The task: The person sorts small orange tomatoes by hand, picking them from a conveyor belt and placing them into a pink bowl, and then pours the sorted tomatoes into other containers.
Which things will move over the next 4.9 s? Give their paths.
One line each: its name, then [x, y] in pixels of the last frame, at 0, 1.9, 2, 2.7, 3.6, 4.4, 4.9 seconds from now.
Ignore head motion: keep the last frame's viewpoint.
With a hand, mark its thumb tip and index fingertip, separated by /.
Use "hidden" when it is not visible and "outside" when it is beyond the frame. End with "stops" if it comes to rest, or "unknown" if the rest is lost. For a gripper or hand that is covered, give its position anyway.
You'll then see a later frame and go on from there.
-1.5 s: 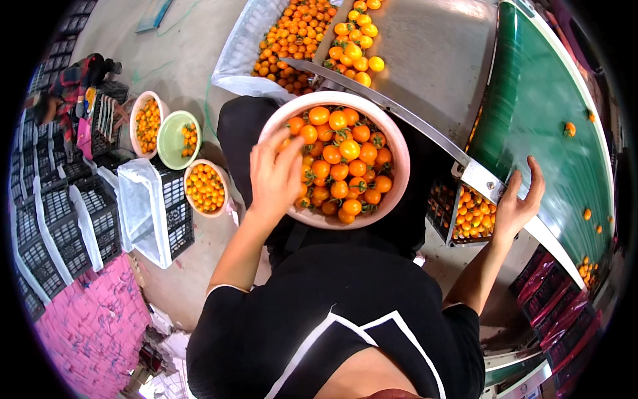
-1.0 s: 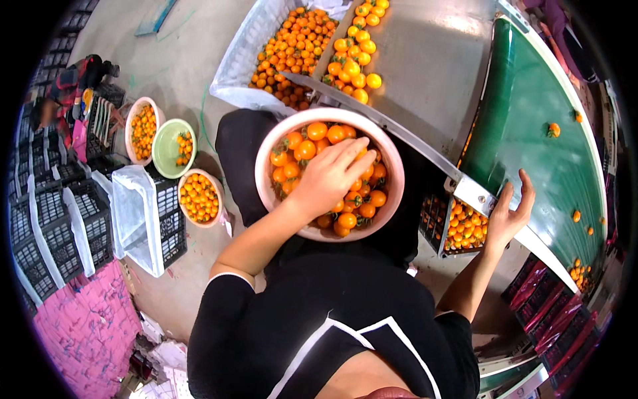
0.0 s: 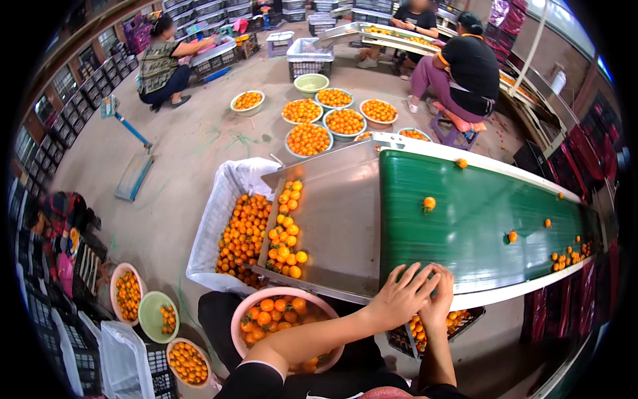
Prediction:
pair of orange tomatoes: hidden hidden hidden hidden hidden [418, 290] [405, 278]
left hand: [424, 297]/[436, 273] [410, 286]/[413, 278] [409, 286]/[411, 278] [409, 291]/[412, 281] [409, 291]/[415, 285] [427, 294]/[432, 282] [406, 259]/[420, 258]
right hand: [425, 281]/[431, 267] [420, 276]/[424, 266] [419, 276]/[423, 267] [420, 285]/[423, 275] [512, 266]/[519, 256] [516, 266]/[524, 255] [508, 265]/[514, 256]

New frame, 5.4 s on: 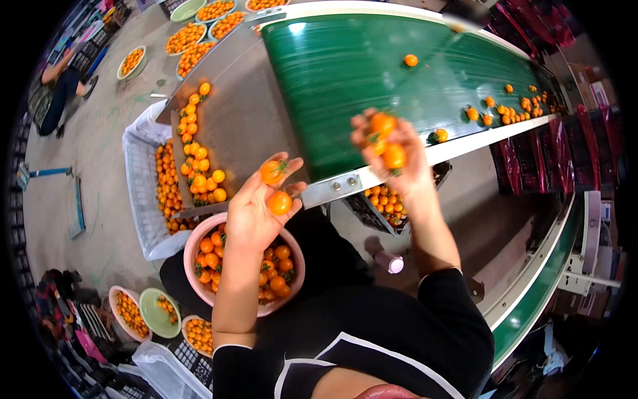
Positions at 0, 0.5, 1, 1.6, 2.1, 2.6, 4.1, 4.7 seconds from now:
pair of orange tomatoes: [276, 187] [208, 277] hidden hidden hidden hidden hidden hidden
small bunch of orange tomatoes: [385, 142] [260, 245] hidden hidden hidden hidden hidden hidden
orange tomato: hidden hidden [462, 126] [441, 123] [433, 120] [441, 136] hidden hidden
left hand: [254, 169]/[284, 155] [213, 275]/[207, 262] [259, 255]/[251, 234] [352, 188]/[355, 159] [352, 191]/[356, 165] [353, 190]/[356, 168] [350, 190]/[354, 173] [347, 189]/[353, 172]
right hand: [404, 119]/[373, 114] [250, 241]/[240, 234] [357, 194]/[352, 179] [435, 128]/[438, 115] [447, 115]/[417, 106] [450, 132]/[446, 124] [421, 180]/[399, 190] [405, 153]/[419, 129]

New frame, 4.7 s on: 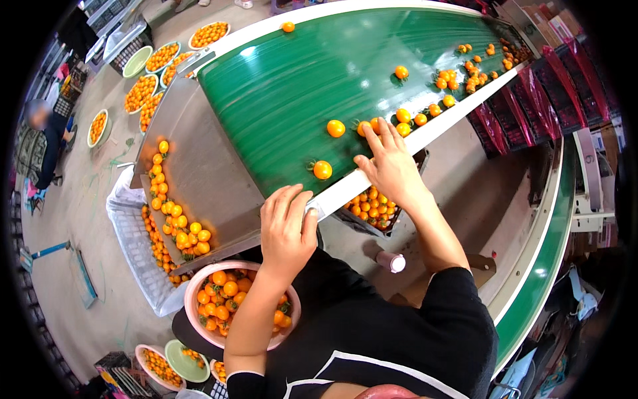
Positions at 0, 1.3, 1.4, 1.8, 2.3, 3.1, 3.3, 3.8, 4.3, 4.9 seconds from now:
orange tomato: [322, 170] [304, 206] [284, 199] [281, 191] [251, 230] hidden hidden hidden hidden hidden
pair of orange tomatoes: hidden hidden hidden [393, 121] [351, 158] hidden hidden hidden hidden hidden
orange tomato: [401, 73] [401, 73] [401, 73] [401, 73] [401, 73] [325, 112] [257, 237] [287, 274] [262, 333] [188, 345]
small bunch of orange tomatoes: hidden hidden hidden hidden hidden hidden hidden [354, 117] [365, 107] [247, 291]
left hand: [307, 212]/[307, 195] [295, 192]/[313, 178] [293, 194]/[299, 177] [286, 189]/[291, 170] [234, 234]/[257, 216] [247, 291]/[236, 273] [241, 243]/[256, 215] [270, 242]/[285, 254] [285, 294]/[292, 290] [215, 321]/[206, 312]
right hand: [362, 156]/[370, 125] [336, 206]/[329, 177] [353, 169]/[352, 143] [378, 128]/[382, 118] [343, 172]/[333, 161] [320, 127]/[320, 106] [290, 210]/[271, 175] [356, 122]/[351, 109] [357, 115]/[358, 101] [248, 297]/[232, 287]

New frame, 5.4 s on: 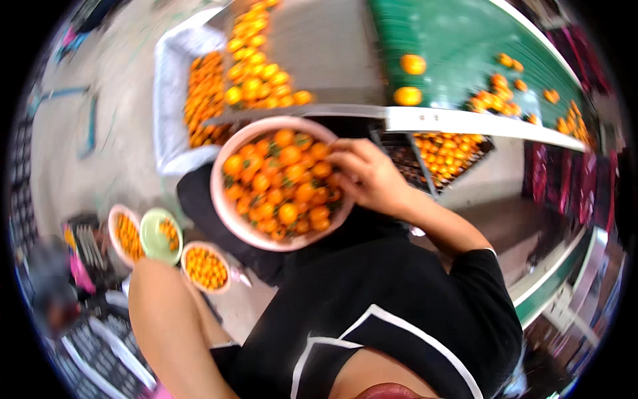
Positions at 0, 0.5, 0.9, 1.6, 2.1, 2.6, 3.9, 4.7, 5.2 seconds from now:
pair of orange tomatoes: hidden hidden hidden [459, 78] [431, 77] [500, 114] hidden hidden hidden
pair of orange tomatoes: hidden [489, 95] [489, 95] [489, 95] [489, 95] [434, 81] hidden hidden hidden
left hand: [329, 366]/[366, 393] [420, 310]/[467, 325] [431, 311]/[483, 325] [435, 305]/[500, 318] [400, 99]/[398, 70] [428, 68]/[431, 57] [285, 215]/[268, 194] [448, 97]/[442, 91] [472, 66]/[476, 59]
right hand: [339, 177]/[329, 159] [420, 156]/[420, 145] [481, 69]/[483, 59] [449, 75]/[445, 61] [434, 85]/[428, 66] [503, 99]/[496, 91] [323, 232]/[302, 211] [513, 150]/[529, 136] [565, 207]/[578, 191]

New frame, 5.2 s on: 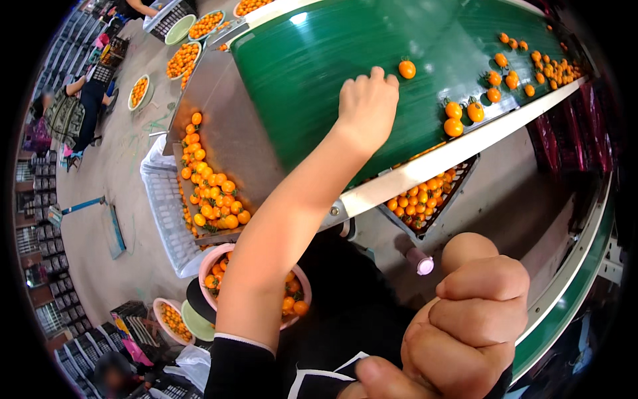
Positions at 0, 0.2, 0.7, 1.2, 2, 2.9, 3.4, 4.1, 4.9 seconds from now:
handful of orange tomatoes: [321, 178] [317, 179] [306, 181] [300, 197] [325, 200] [271, 220] [254, 279] hidden hidden
orange tomato: hidden hidden [527, 50] [527, 50] [527, 50] [465, 46] [312, 182] hidden hidden
left hand: [386, 100]/[388, 88] [382, 95]/[381, 87] [295, 164]/[322, 153] [271, 176]/[298, 175] [302, 170]/[341, 153] [230, 207]/[263, 179] [220, 271]/[243, 245] [258, 299]/[239, 285] [283, 315]/[271, 307]
right hand: [347, 373]/[355, 368] [387, 341]/[402, 340] [415, 123]/[418, 108] [365, 162]/[359, 135] [457, 75]/[461, 61] [460, 48]/[464, 40] [369, 131]/[333, 132] [398, 225]/[392, 207] [314, 323]/[300, 323]

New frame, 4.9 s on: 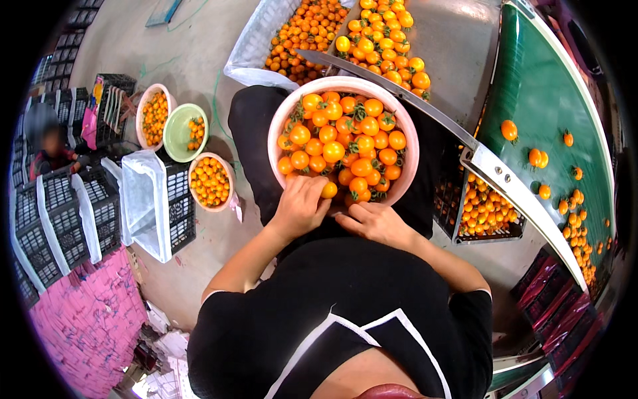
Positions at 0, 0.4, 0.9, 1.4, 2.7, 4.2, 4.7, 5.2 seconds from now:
pink bowl of tomatoes: [343, 146] [343, 146] [343, 146] [343, 146] [306, 172] [238, 147] [236, 138] [236, 138]
yellow-orange tomato: [328, 190] [331, 189] [323, 185] [339, 203] hidden hidden hidden hidden
left hand: [329, 197]/[333, 181] [328, 197]/[327, 178] [318, 188]/[317, 175] [338, 207]/[336, 191] [276, 201]/[272, 182] [261, 180]/[262, 174] [250, 151]/[254, 149] [400, 88]/[400, 61]
right hand: [355, 229]/[344, 219] [361, 228]/[354, 217] [358, 220]/[348, 204] [379, 189]/[376, 176] [411, 152]/[410, 147] [280, 135]/[257, 123] [445, 162]/[442, 140] [512, 170]/[525, 143]

